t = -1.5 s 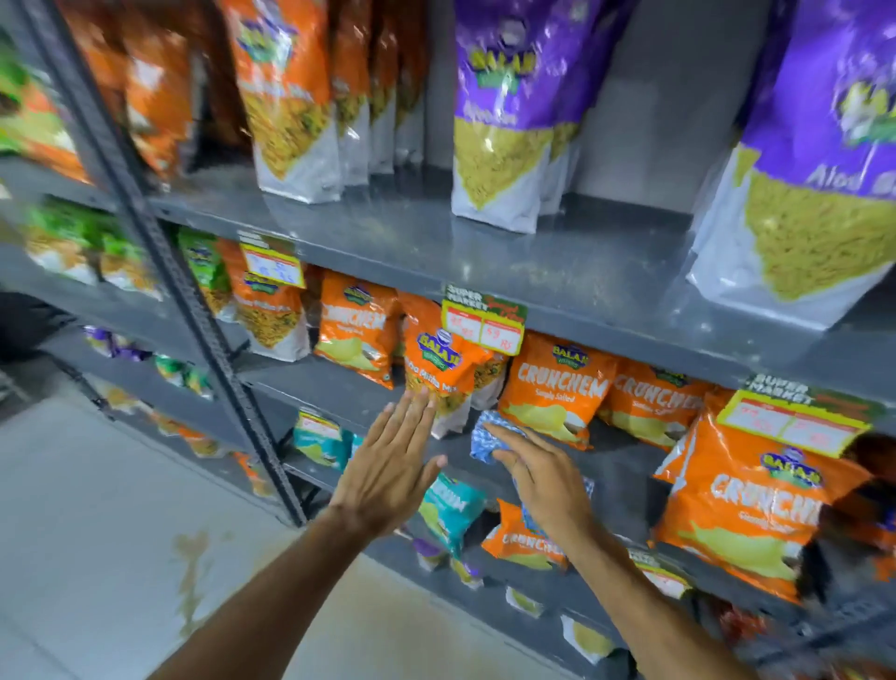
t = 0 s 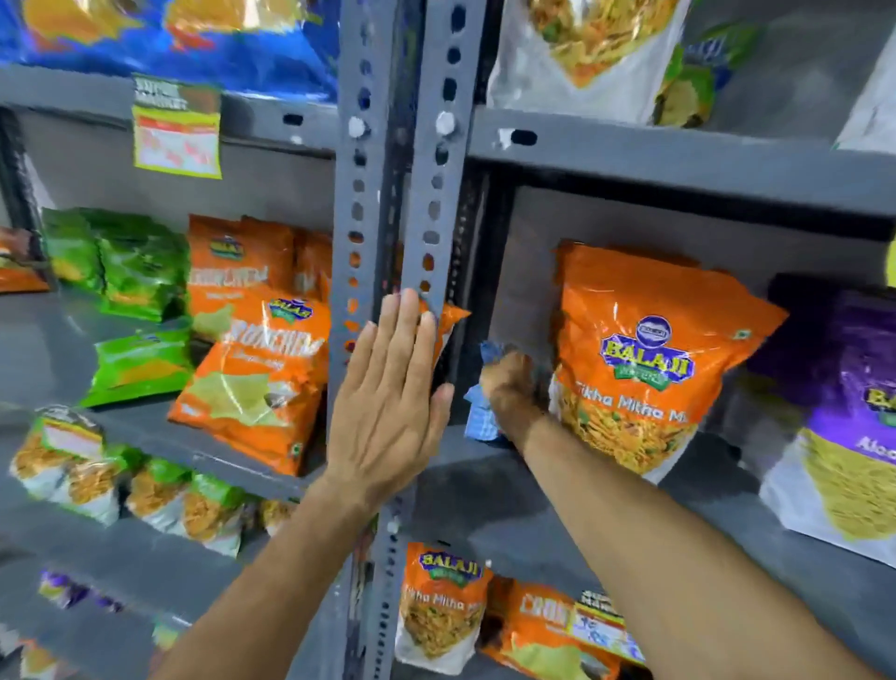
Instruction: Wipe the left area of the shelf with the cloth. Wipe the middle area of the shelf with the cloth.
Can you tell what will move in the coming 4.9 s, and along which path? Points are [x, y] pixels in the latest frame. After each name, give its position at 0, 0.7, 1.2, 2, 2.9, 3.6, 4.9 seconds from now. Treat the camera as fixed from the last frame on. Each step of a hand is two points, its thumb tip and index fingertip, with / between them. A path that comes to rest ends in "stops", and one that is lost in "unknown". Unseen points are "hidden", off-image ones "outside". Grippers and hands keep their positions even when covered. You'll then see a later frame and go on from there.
blue checkered cloth: [484, 404] [498, 513] [495, 526] [524, 418] [546, 567] [732, 496] [768, 601]
left hand: [442, 374]/[419, 308] [434, 379]/[415, 313] [434, 379]/[416, 314] [433, 379]/[418, 315] [423, 385]/[421, 322] [586, 548]/[508, 473] [589, 552]/[508, 474]
right hand: [491, 364]/[489, 366] [446, 459]/[415, 457] [443, 464]/[413, 450] [468, 396]/[483, 393] [527, 528]/[512, 500] [726, 443]/[716, 422] [749, 571]/[706, 537]

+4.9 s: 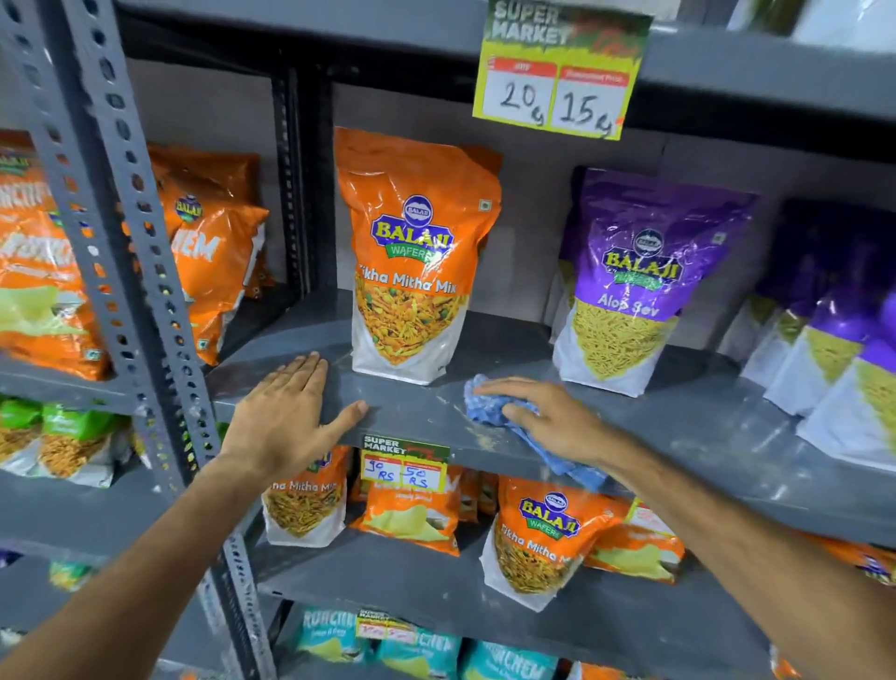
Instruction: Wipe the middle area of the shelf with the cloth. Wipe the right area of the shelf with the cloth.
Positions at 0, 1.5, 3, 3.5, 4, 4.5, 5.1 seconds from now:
blue checkered cloth: [521, 428] [466, 460] [684, 372] [712, 462] [768, 504] [629, 497] [602, 481]
left hand: [363, 404]/[318, 359] [358, 403]/[316, 360] [578, 481]/[545, 387] [584, 481]/[540, 392] [580, 481]/[541, 392] [576, 482]/[539, 393] [575, 497]/[536, 392]
right hand: [511, 408]/[480, 388] [442, 421]/[418, 395] [675, 356]/[654, 350] [695, 423]/[671, 398] [761, 452]/[752, 429] [612, 443]/[593, 407] [591, 474]/[566, 443]

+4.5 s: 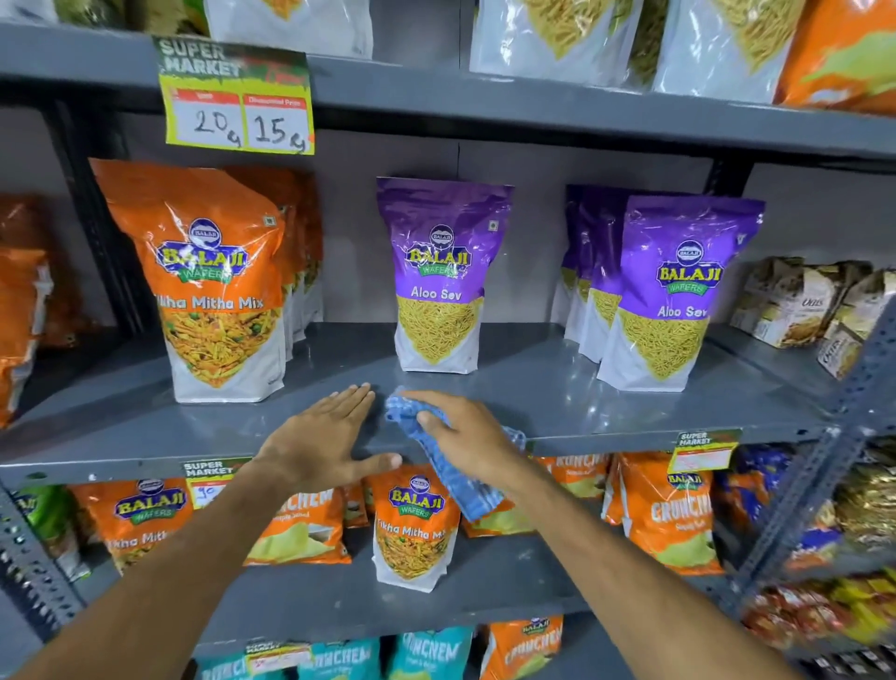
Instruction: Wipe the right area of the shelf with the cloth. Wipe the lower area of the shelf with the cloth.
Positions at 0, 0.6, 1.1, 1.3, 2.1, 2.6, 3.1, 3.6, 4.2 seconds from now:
blue checkered cloth: [448, 460] [417, 451] [510, 423] [448, 439] [707, 459] [702, 355] [696, 359] [743, 409] [765, 451]
left hand: [399, 457]/[372, 386] [397, 471]/[370, 385] [380, 424]/[368, 384] [377, 425]/[367, 385] [646, 419]/[578, 377] [651, 414]/[580, 370] [643, 417]/[578, 372] [650, 417]/[578, 376] [629, 434]/[573, 382]
right hand: [428, 416]/[410, 388] [404, 447]/[384, 424] [478, 390]/[475, 374] [411, 416]/[405, 397] [679, 421]/[662, 402] [682, 327]/[675, 329] [658, 324]/[643, 322] [718, 381]/[695, 361] [748, 410]/[737, 390]

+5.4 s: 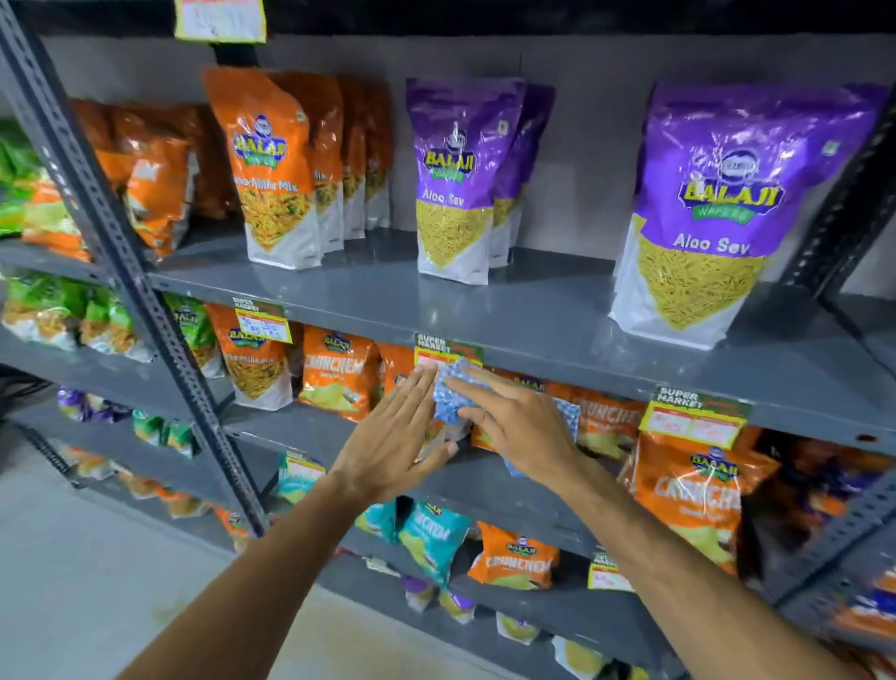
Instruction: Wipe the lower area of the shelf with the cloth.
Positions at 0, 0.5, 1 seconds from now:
blue checkered cloth: [483, 409] [540, 512] [536, 501]
left hand: [454, 439]/[438, 375] [488, 514]/[468, 467] [495, 507]/[471, 466]
right hand: [462, 409]/[451, 378] [514, 502]/[504, 479] [512, 498]/[506, 475]

